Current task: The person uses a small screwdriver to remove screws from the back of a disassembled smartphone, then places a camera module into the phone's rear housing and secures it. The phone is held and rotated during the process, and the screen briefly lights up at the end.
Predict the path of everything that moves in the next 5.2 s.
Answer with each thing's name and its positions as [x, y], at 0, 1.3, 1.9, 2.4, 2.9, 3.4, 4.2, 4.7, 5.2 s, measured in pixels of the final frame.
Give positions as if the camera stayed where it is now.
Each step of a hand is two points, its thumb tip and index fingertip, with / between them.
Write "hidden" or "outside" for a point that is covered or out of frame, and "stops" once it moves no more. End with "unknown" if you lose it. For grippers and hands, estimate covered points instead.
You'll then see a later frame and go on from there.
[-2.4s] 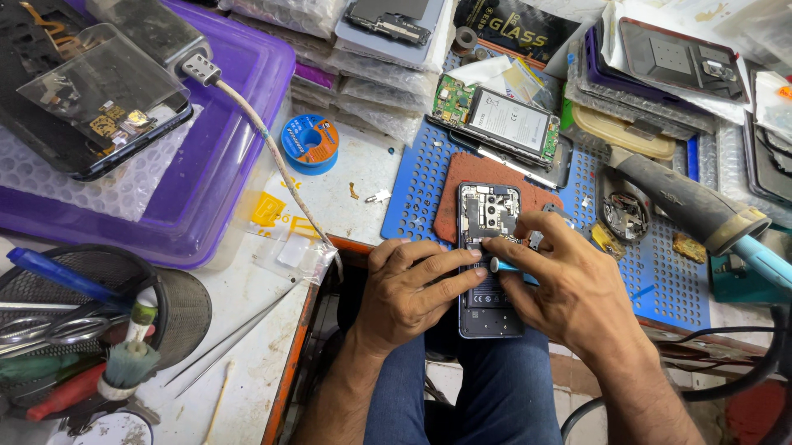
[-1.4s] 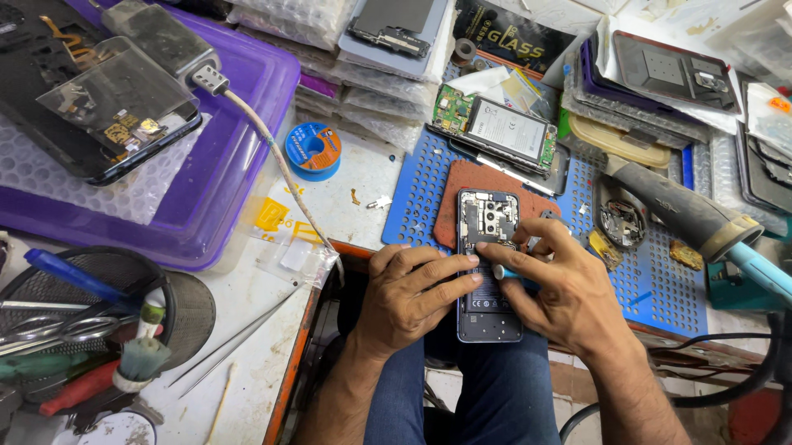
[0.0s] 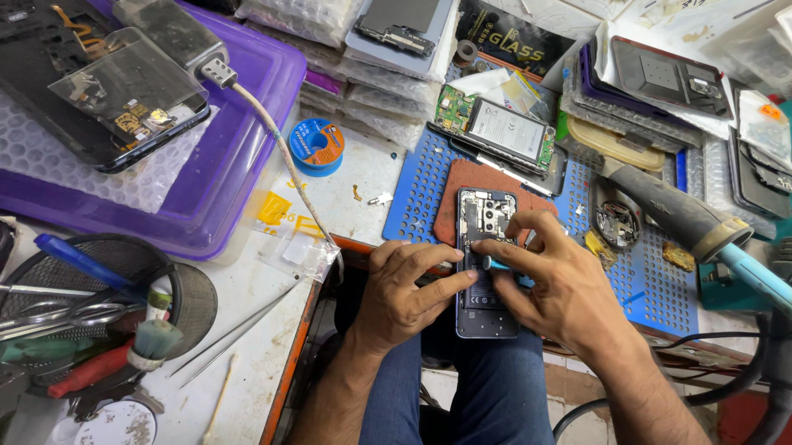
opened smartphone with exposed battery: [488, 265] [508, 281] [512, 315] [509, 324] [510, 327] [507, 334] [504, 341] [509, 339] [510, 344]
small teal screwdriver: [499, 265] [569, 369] [553, 396] [554, 405] [556, 409] [552, 415] [556, 425] [561, 424] [559, 434]
left hand: [459, 288]/[473, 279] [476, 308]/[457, 236] [493, 320]/[499, 291] [487, 321]/[495, 299] [490, 330]/[496, 307] [487, 325]/[489, 318] [480, 325]/[481, 322] [491, 329]/[495, 312] [496, 340]/[499, 318]
right hand: [498, 282]/[480, 248] [522, 345]/[540, 315] [509, 370]/[533, 341] [508, 377]/[532, 349] [509, 380]/[532, 354] [504, 387]/[532, 362] [506, 393]/[535, 370] [510, 393]/[537, 367] [510, 397]/[541, 375]

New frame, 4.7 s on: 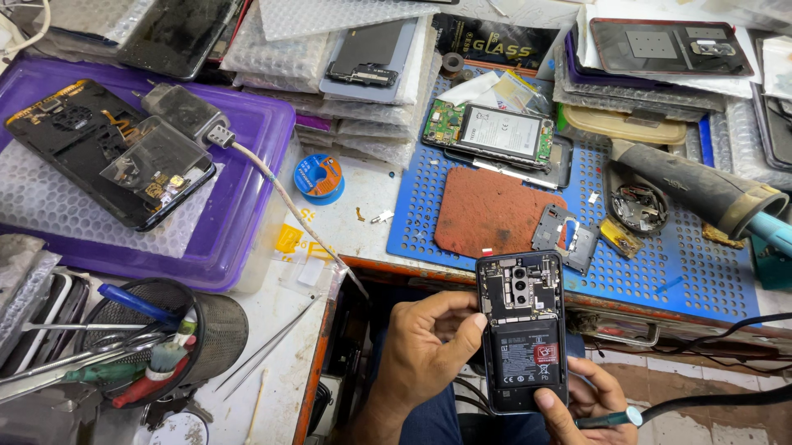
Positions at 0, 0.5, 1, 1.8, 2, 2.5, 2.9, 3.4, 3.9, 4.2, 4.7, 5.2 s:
opened smartphone with exposed battery: [523, 333] [526, 338] [532, 346] [527, 328] [527, 330] [532, 323] [528, 329] [531, 332] [530, 336] [529, 334] [511, 317] [505, 315]
small teal screwdriver: [603, 420] [603, 431] [607, 437] [600, 419] [596, 411] [598, 412] [598, 421] [601, 422] [599, 425] [597, 422] [585, 398] [581, 388]
left hand: [481, 322]/[487, 306] [488, 332]/[492, 311] [496, 346]/[496, 321] [488, 325]/[491, 307] [488, 325]/[490, 307] [491, 313]/[498, 300] [491, 322]/[498, 306] [493, 327]/[502, 309] [494, 328]/[502, 314] [496, 325]/[501, 312] [510, 314]/[519, 293] [504, 323]/[512, 289]
right hand: [544, 390]/[572, 361] [547, 394]/[580, 370] [548, 398]/[582, 375] [543, 382]/[576, 363] [544, 377]/[575, 359] [544, 377]/[575, 356] [545, 382]/[577, 364] [547, 383]/[579, 365] [547, 386]/[580, 369] [545, 385]/[576, 365] [535, 377]/[552, 343] [530, 371]/[540, 337]

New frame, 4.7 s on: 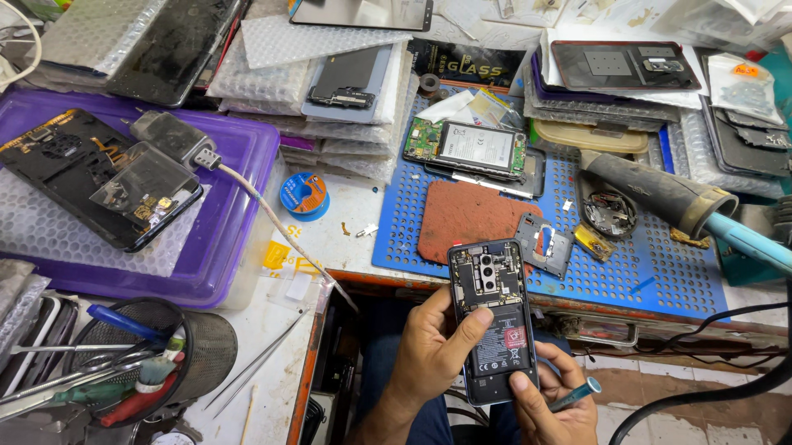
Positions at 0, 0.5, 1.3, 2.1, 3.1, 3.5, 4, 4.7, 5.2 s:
opened smartphone with exposed battery: [494, 321] [487, 319] [471, 328] [465, 330] [467, 339] [470, 341] [481, 343] stops
small teal screwdriver: [569, 398] [565, 389] [547, 389] [541, 393] [583, 266] [573, 254] [556, 301] [571, 342] [565, 344]
black motherboard cover with camera cutout: [543, 245] [543, 245] [543, 245] [543, 245] [543, 245] [540, 242] [503, 279] [496, 303] [489, 303]
left hand: [489, 316]/[496, 296] [483, 325]/[490, 293] [411, 304]/[510, 293] [400, 303]/[496, 279] [414, 300]/[506, 292] [419, 298]/[497, 302] [442, 304]/[509, 306] [443, 305]/[507, 315] [442, 306]/[500, 320]
right hand: [521, 379]/[536, 346] [516, 374]/[525, 340] [502, 381]/[509, 344] [497, 389]/[513, 347] [550, 280]/[562, 236] [541, 272]/[546, 236] [521, 319]/[515, 263] [510, 342]/[513, 271] [505, 346]/[507, 283]

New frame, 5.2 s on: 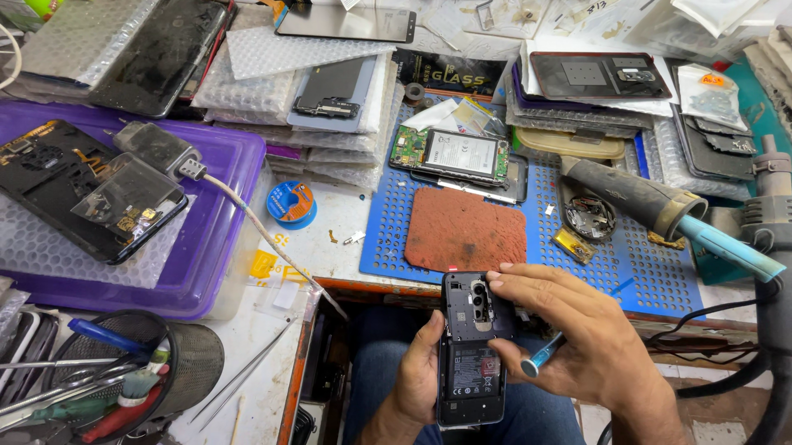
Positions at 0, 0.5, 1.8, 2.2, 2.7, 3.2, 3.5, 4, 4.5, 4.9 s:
opened smartphone with exposed battery: [474, 350] [476, 351] [479, 355] [478, 356] [478, 363] [485, 371] [485, 374] [480, 381] [478, 382] [491, 379]
small teal screwdriver: [553, 345] [536, 363] [542, 371] [549, 373] [571, 310] [580, 309] [578, 313] [569, 331] [567, 339] [568, 331]
black motherboard cover with camera cutout: [479, 307] [477, 309] [482, 317] [481, 318] [483, 323] [488, 333] [489, 336] [484, 347] [482, 346] [492, 341]
left hand: [432, 312]/[488, 323] [425, 314]/[493, 317] [436, 319]/[497, 332] [447, 316]/[498, 323] [453, 319]/[509, 331] [463, 328]/[514, 338] [467, 327]/[515, 333] [471, 323]/[489, 335] [469, 321]/[485, 322] [472, 338]/[475, 291]
right hand: [495, 349]/[496, 287] [489, 350]/[494, 310] [496, 348]/[507, 313] [507, 345]/[514, 314] [521, 309]/[516, 288] [520, 315]/[520, 307] [522, 318]/[521, 309] [514, 332]/[514, 321] [514, 332]/[514, 320] [522, 325]/[520, 314]

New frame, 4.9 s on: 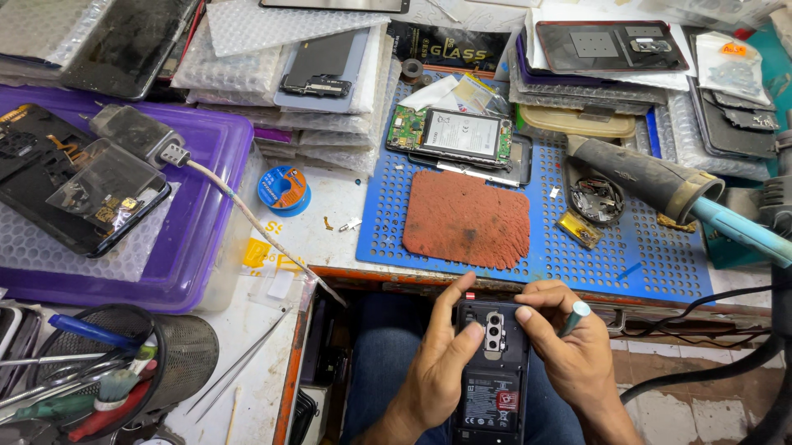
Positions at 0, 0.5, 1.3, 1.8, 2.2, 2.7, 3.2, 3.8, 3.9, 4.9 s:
opened smartphone with exposed battery: [491, 372] [495, 370] [482, 369] [480, 367] [483, 368] [489, 367] [483, 364] [483, 363] [483, 364] [462, 315]
black motherboard cover with camera cutout: [493, 334] [500, 329] [487, 329] [483, 327] [484, 326] [487, 322] [479, 313] [479, 313] [480, 315] [471, 268]
left hand: [471, 331]/[475, 282] [481, 339]/[474, 275] [462, 316]/[475, 277] [458, 313]/[471, 278] [459, 315]/[469, 277] [475, 333]/[465, 272] [466, 333]/[447, 268] [467, 335]/[452, 266] [469, 336]/[454, 266] [464, 288]/[443, 239]
right hand: [524, 316]/[521, 305] [533, 307]/[528, 298] [528, 316]/[521, 299] [512, 342]/[513, 294] [513, 336]/[514, 292] [517, 327]/[517, 290] [509, 324]/[512, 282] [510, 331]/[512, 285] [512, 330]/[512, 283] [506, 274]/[514, 245]

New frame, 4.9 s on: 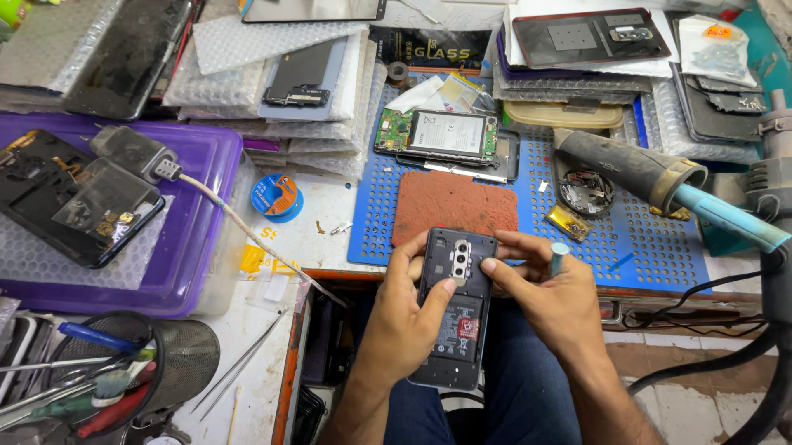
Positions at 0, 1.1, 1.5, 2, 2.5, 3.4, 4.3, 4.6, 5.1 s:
opened smartphone with exposed battery: [452, 309] [415, 325] [411, 320] [416, 317] [420, 314] [424, 312] stops
small teal screwdriver: hidden [411, 177] [403, 178] [503, 214] [490, 219] [480, 226] [473, 223] [481, 226] [470, 218]
black motherboard cover with camera cutout: [459, 262] [404, 278] [401, 273] [410, 268] [413, 266] stops
left hand: [451, 282]/[430, 235] [404, 297]/[379, 277] [400, 293]/[375, 271] [406, 288]/[378, 260] [413, 285]/[389, 276] [418, 283]/[393, 272] stops
right hand: [494, 267]/[502, 238] [412, 187]/[450, 153] [404, 185]/[436, 152] [499, 218]/[552, 195] [490, 229]/[533, 195] [477, 238]/[515, 207] [470, 239]/[507, 205] [465, 241]/[507, 206] [468, 239]/[500, 202]

